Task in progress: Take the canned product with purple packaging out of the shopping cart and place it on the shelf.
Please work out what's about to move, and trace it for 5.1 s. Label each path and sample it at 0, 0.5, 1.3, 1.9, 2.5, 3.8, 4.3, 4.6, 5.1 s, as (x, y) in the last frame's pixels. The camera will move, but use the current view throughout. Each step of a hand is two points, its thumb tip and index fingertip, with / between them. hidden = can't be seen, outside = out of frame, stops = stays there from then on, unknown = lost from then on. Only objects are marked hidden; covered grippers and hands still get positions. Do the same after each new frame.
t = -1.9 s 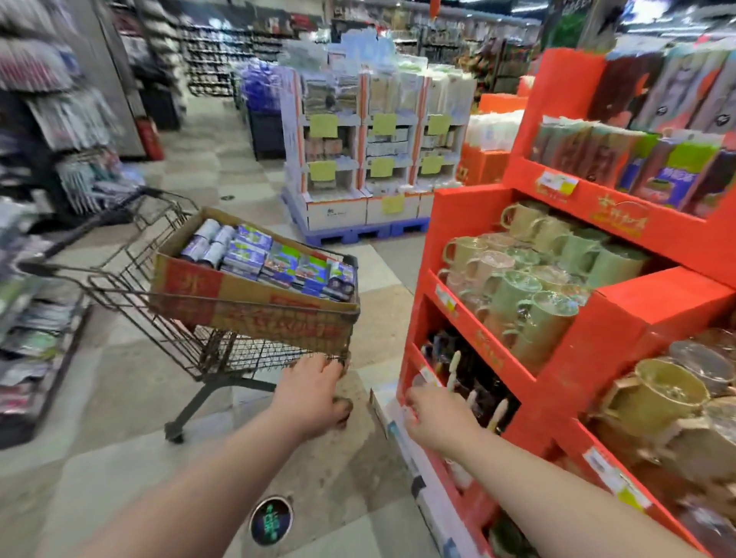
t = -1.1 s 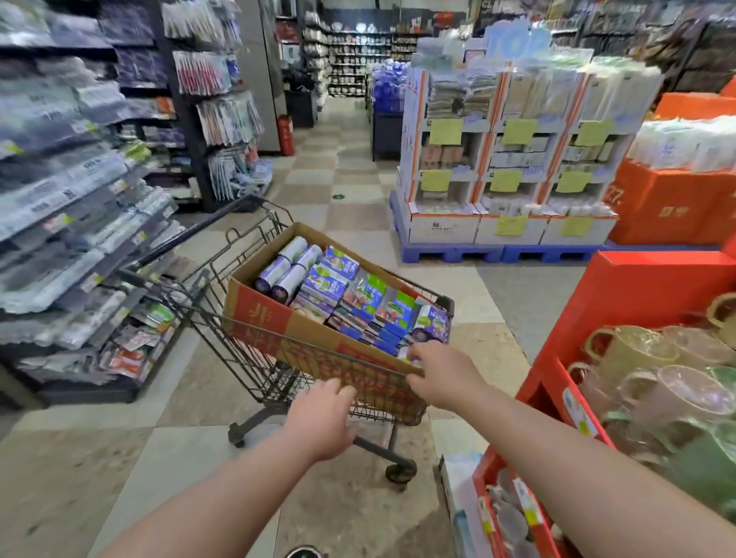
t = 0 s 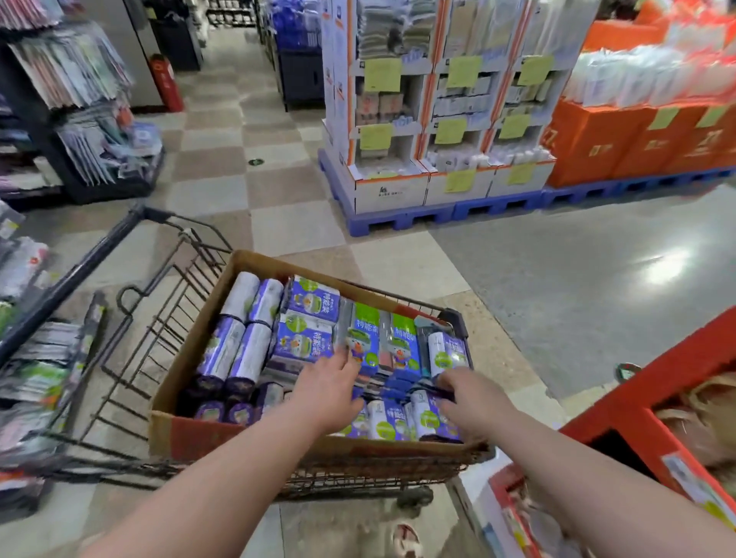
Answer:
purple cartoon-printed roll pack: (447, 353) (447, 353) (428, 360) (428, 358) (428, 357) (521, 466) outside hidden hidden
purple cartoon-printed roll pack: hidden (305, 423) (305, 423) (306, 426) (321, 416) (430, 440) outside hidden hidden
left hand: (364, 394)/(357, 354) (361, 383)/(354, 360) (329, 407)/(312, 396) (321, 412)/(321, 387) (326, 421)/(332, 397) (448, 403)/(433, 384) outside unknown
right hand: (440, 396)/(436, 382) (450, 367)/(454, 359) (422, 359)/(443, 353) (422, 358)/(437, 354) (422, 358)/(439, 356) (512, 455)/(522, 448) outside unknown

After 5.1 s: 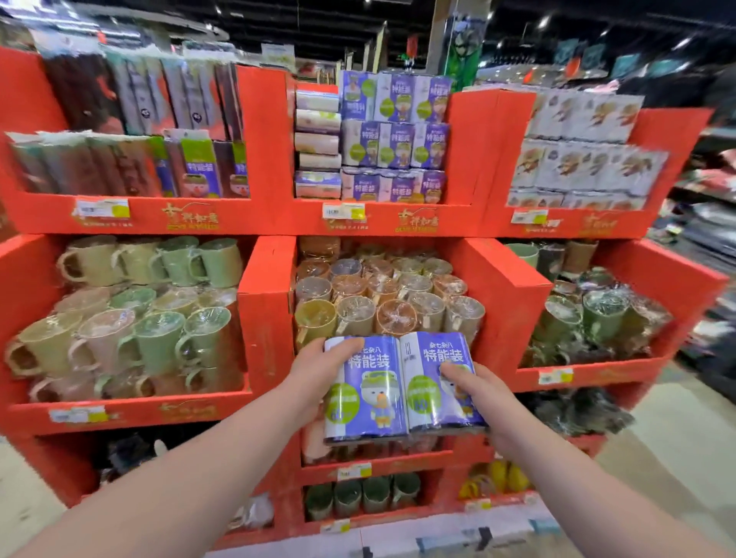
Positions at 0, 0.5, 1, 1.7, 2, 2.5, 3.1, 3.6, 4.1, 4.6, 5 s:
purple cartoon-printed roll pack: (440, 381) (471, 270) (450, 179) (432, 191) stops
purple cartoon-printed roll pack: (365, 388) (411, 273) (396, 209) (367, 183) (364, 184) (365, 184) (364, 174) (359, 192) (359, 193) (366, 190) (366, 190)
left hand: (362, 340)/(356, 347) (415, 234)/(405, 247) (394, 177)/(385, 188) (357, 157)/(356, 163) (353, 157)/(351, 164) (363, 149)/(344, 163) (367, 145)/(339, 141) (346, 202)/(335, 211) (342, 206)/(338, 203) (344, 238)/(338, 226) (359, 306)/(349, 300)
right hand: (434, 361)/(430, 364) (470, 259)/(473, 269) (445, 173)/(452, 182) (439, 188)/(440, 178) (438, 182)/(434, 168) (400, 194)/(395, 170) (365, 163)/(362, 137) (359, 195)/(365, 169) (361, 199)/(367, 170) (359, 218)/(359, 212) (376, 295)/(373, 292)

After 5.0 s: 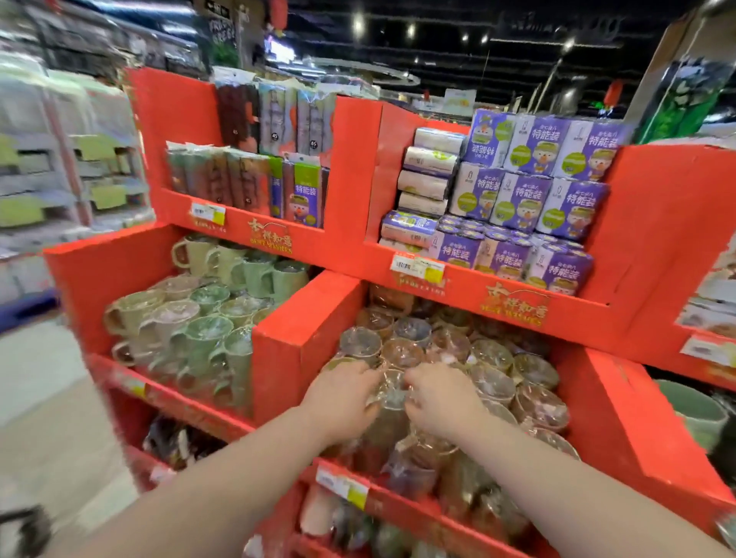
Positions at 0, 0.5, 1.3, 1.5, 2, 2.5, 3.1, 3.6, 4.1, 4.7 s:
left hand: (379, 396)/(374, 381) outside outside outside outside outside outside outside outside outside
right hand: (406, 390)/(407, 382) outside outside outside outside outside outside outside outside outside

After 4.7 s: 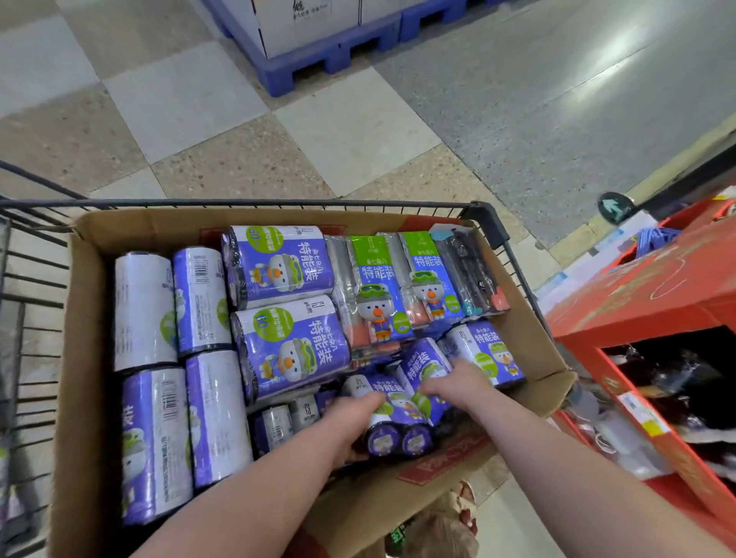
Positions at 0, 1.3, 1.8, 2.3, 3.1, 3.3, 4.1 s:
purple cartoon-printed roll pack: (389, 412) outside hidden hidden hidden hidden hidden
left hand: (383, 395)/(374, 407) outside unknown

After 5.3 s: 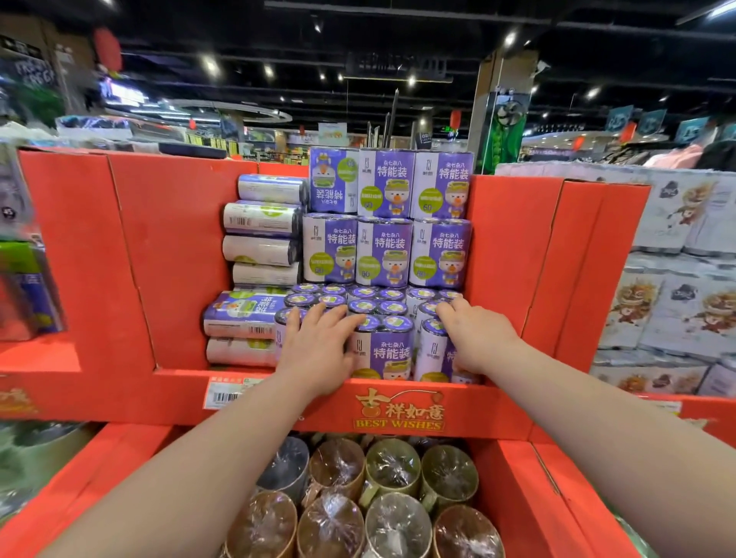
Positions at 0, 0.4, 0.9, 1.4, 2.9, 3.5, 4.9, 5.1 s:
left hand: (354, 344)/(362, 305) (355, 346)/(348, 307) (223, 538)/(217, 511) unknown
right hand: (460, 348)/(443, 305) (444, 354)/(435, 309) (247, 518)/(249, 491) unknown

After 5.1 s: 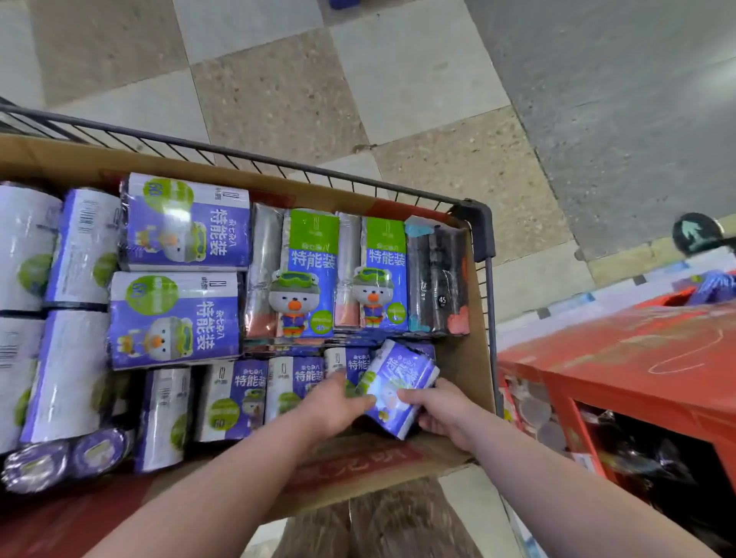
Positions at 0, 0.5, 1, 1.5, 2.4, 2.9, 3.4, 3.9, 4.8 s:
purple cartoon-printed roll pack: (397, 388) (349, 395) (311, 401) (317, 400) (458, 545) outside hidden hidden hidden
purple cartoon-printed roll pack: (421, 351) (421, 351) (401, 367) (386, 395) outside hidden hidden hidden hidden
left hand: (373, 395)/(343, 365) (364, 382)/(341, 386) (323, 378)/(285, 385) (329, 383)/(307, 387) outside/(459, 532) unknown
right hand: (395, 396)/(402, 389) (403, 385)/(399, 373) (395, 381)/(426, 367) (373, 369)/(394, 371) outside unknown

